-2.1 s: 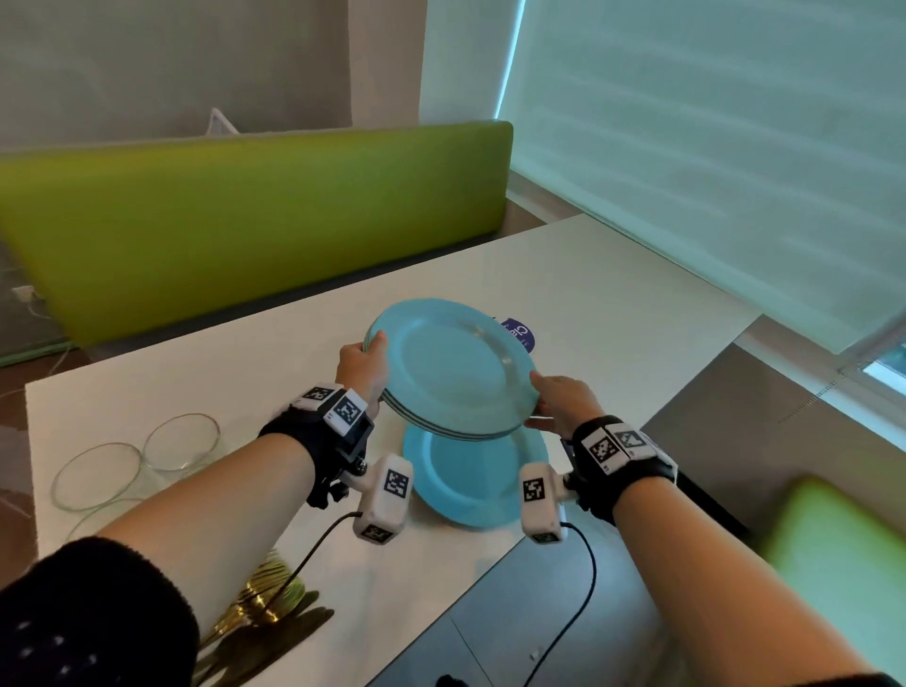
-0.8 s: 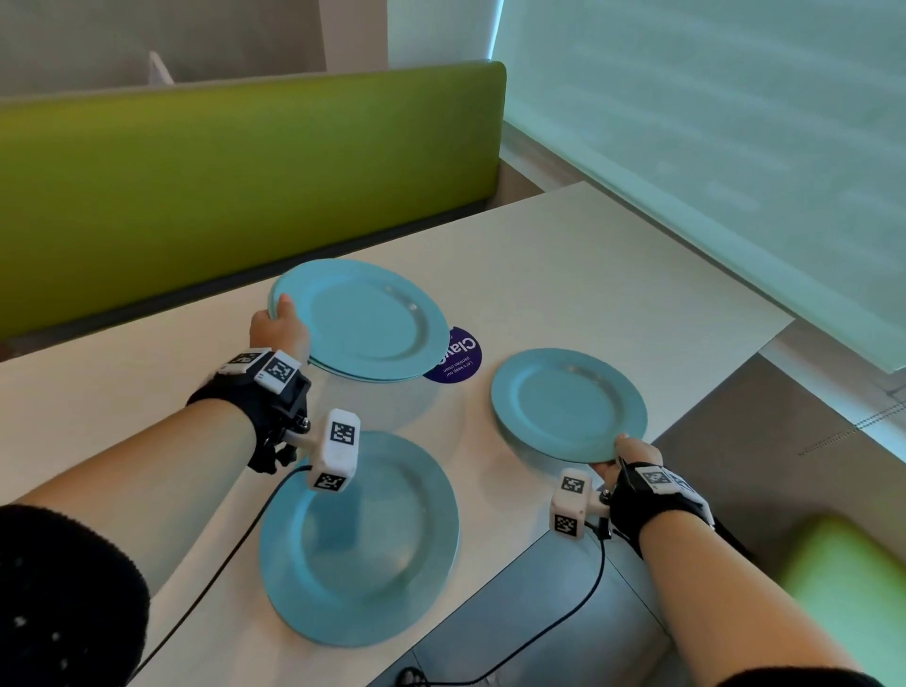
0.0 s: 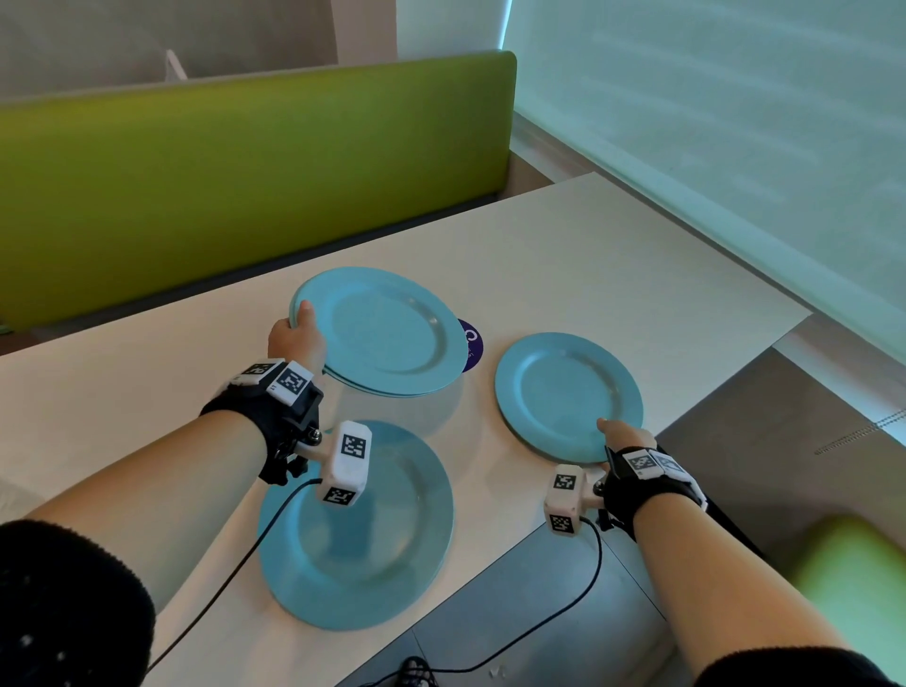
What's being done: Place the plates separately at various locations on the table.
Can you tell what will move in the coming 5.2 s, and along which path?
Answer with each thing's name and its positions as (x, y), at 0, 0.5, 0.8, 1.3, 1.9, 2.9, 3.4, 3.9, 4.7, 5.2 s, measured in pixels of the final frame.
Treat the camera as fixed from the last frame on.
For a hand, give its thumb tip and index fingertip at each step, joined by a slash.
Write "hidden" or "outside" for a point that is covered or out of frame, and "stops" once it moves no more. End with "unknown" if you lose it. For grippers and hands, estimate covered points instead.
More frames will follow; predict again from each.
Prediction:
light blue plate: (379, 329) (397, 336) (361, 337) (342, 313) (304, 344) (269, 332) stops
light blue plate: hidden hidden hidden (197, 310) (92, 307) (105, 318) (264, 326) (424, 284) (459, 270) (455, 264)
left hand: (300, 299)/(306, 326) (297, 295)/(320, 331) (255, 299)/(272, 320) (76, 289)/(104, 304) outside outside (150, 309)/(176, 322) (272, 284)/(280, 294) stops
right hand: (597, 419)/(614, 439) (496, 355)/(502, 365) (432, 352)/(430, 349) (397, 328)/(391, 331) (338, 350)/(345, 354) (293, 355)/(305, 360) (326, 331)/(327, 334) (465, 304)/(466, 306) (486, 290)/(489, 296) (483, 285)/(487, 293)

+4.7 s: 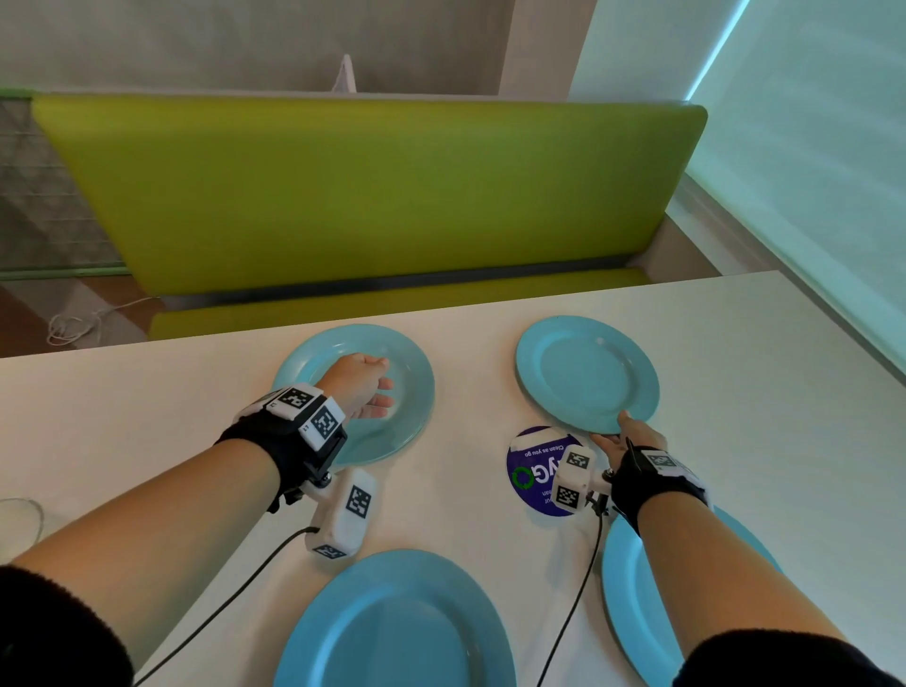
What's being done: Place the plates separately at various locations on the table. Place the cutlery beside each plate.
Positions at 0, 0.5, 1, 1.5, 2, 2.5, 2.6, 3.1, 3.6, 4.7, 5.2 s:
bunch of gold forks and spoons: outside outside outside outside outside outside outside outside outside (350, 660) (422, 575)
left hand: (385, 357)/(386, 362) (381, 354)/(378, 361) (377, 360)/(373, 367) (380, 386)/(378, 390) (234, 566)/(235, 576) outside outside outside outside outside (424, 609)/(426, 636)
right hand: (617, 414)/(616, 416) (615, 406)/(614, 410) (603, 397)/(607, 409) (606, 436)/(604, 443) (513, 582)/(506, 597) outside outside outside outside outside (543, 665)/(539, 670)

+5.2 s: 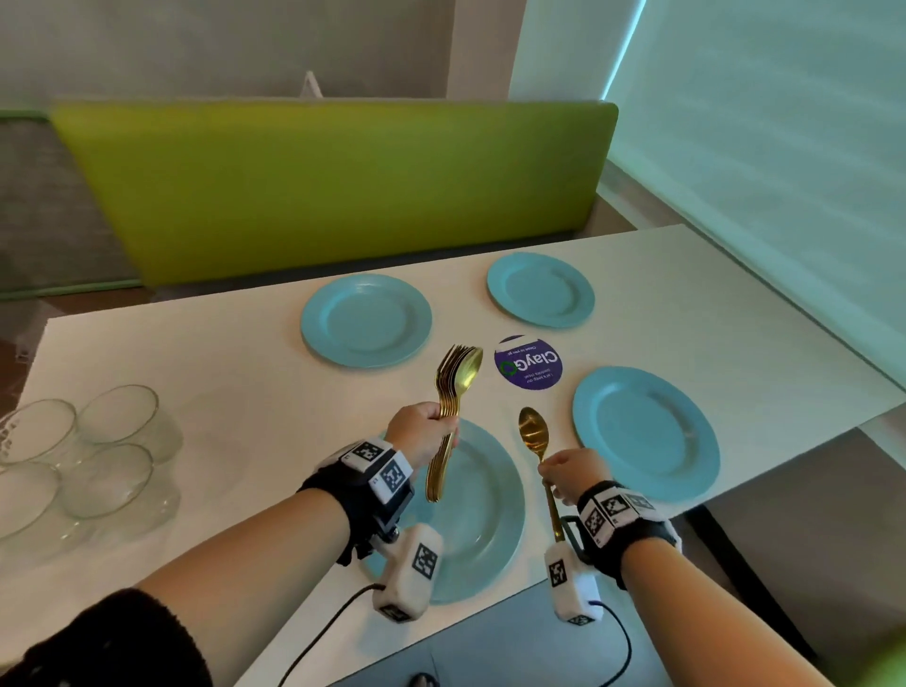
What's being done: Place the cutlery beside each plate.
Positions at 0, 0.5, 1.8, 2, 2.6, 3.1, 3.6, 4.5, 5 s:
bunch of gold forks and spoons: (447, 415) (448, 414) (451, 405) (453, 404) (527, 406) (560, 365) (561, 353) (557, 357) (526, 373)
gold spoon: (544, 467) (527, 466) (514, 464) (528, 478) stops
gold spoon: hidden hidden hidden hidden hidden (690, 369) (692, 389) (691, 387) (702, 397)
left hand: (454, 422)/(460, 429) (458, 419)/(464, 422) (459, 409)/(462, 408) (461, 408)/(464, 410) (535, 409)/(543, 407) (573, 363)/(578, 363) (575, 352)/(580, 351) (570, 354)/(575, 351) (540, 376)/(543, 377)
right hand: (538, 466)/(536, 471) (531, 464)/(523, 474) (523, 465)/(516, 474) (522, 450)/(522, 456) (537, 395)/(529, 404) (678, 374)/(672, 381) (694, 397)/(691, 406) (697, 388)/(693, 391) (548, 368)/(539, 369)

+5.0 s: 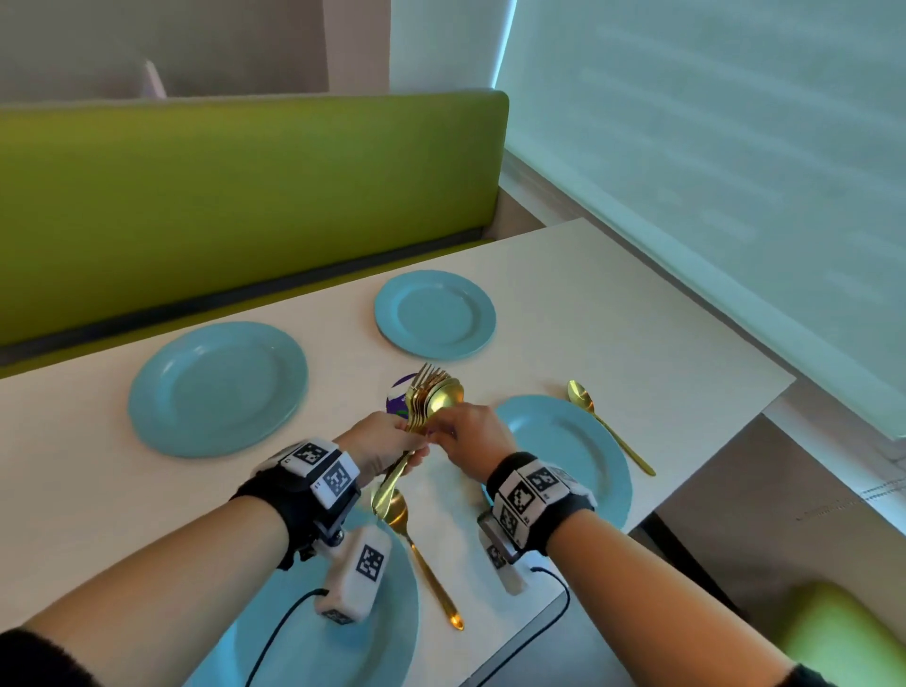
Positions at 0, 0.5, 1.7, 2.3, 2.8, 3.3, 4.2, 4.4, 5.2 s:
bunch of gold forks and spoons: (413, 432) (346, 459) (314, 334) (312, 333) (320, 336) (317, 341) (285, 386) (256, 416) (151, 390)
left hand: (425, 440)/(426, 444) (361, 475)/(357, 478) (325, 332)/(325, 333) (322, 329)/(324, 331) (330, 331)/(332, 333) (326, 336)/(329, 340) (301, 398)/(306, 397) (267, 425)/(271, 424) (175, 386)/(176, 398)
right hand: (433, 428)/(426, 427) (360, 467)/(360, 461) (501, 295)/(510, 306) (502, 305)/(504, 313) (506, 305)/(508, 305) (495, 299)/(493, 303) (307, 383)/(296, 388) (276, 416)/(267, 421) (321, 341)/(326, 346)

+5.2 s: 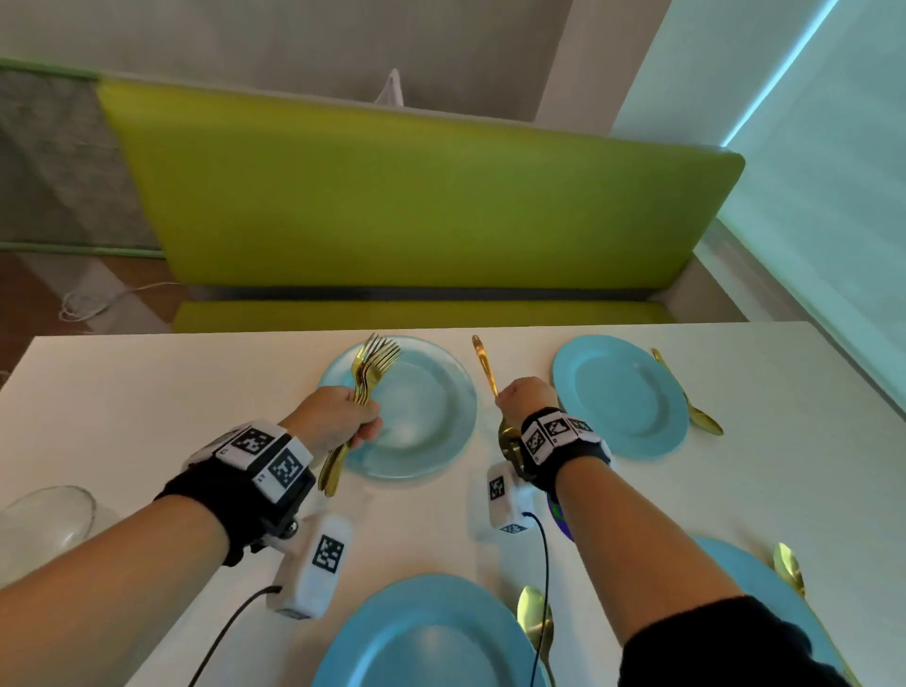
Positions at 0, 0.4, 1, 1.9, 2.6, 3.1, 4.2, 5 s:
bunch of gold forks and spoons: (355, 408) (354, 389) (361, 388) (418, 396) (427, 395) (404, 383) (404, 387) (404, 423)
gold spoon: (497, 398) (488, 397) (479, 397) stops
gold fork: hidden hidden hidden hidden (476, 409) (534, 396) (547, 390) (548, 394)
left hand: (373, 408)/(375, 426) (370, 386)/(373, 404) (377, 383)/(381, 395) (428, 409)/(433, 412) (434, 393)/(441, 407) (413, 376)/(417, 383) (411, 379)/(416, 383) (411, 428)/(417, 437)
right hand: (505, 397)/(504, 400) (495, 395)/(498, 395) (493, 399)/(494, 407) (458, 388)/(455, 385) (509, 401)/(503, 406) (546, 394)/(546, 404) (543, 392)/(568, 400) (430, 424)/(434, 416)

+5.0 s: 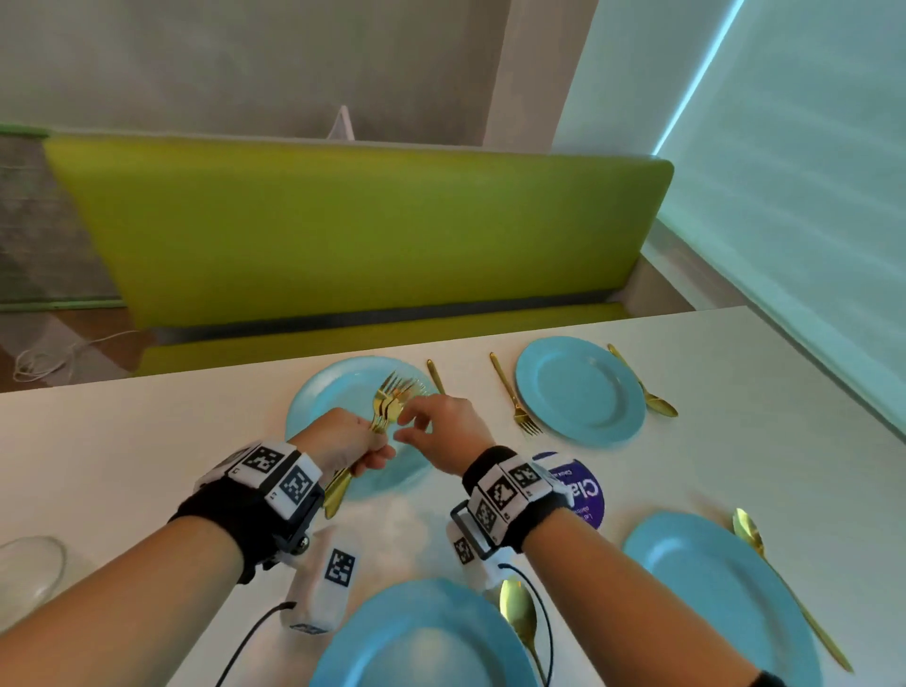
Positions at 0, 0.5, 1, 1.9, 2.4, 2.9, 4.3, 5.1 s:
bunch of gold forks and spoons: (372, 433) (189, 583) (70, 532) (100, 445) (112, 442) (128, 444) (380, 636) (434, 605)
gold fork: hidden hidden (227, 554) (279, 447) (285, 434) (273, 434) (274, 453) (274, 453)
gold fork: hidden hidden hidden hidden hidden hidden (572, 664) (599, 637)
left hand: (379, 438)/(386, 446) (206, 625)/(200, 627) (68, 523)/(98, 532) (109, 433)/(121, 433) (120, 432)/(133, 431) (132, 433)/(147, 431) (401, 637)/(382, 628) (451, 608)/(440, 593)
right hand: (397, 432)/(401, 425) (217, 606)/(215, 591) (225, 561)/(228, 555) (281, 455)/(290, 461) (280, 444)/(300, 438) (252, 431)/(277, 434) (565, 668)/(554, 652) (605, 648)/(610, 644)

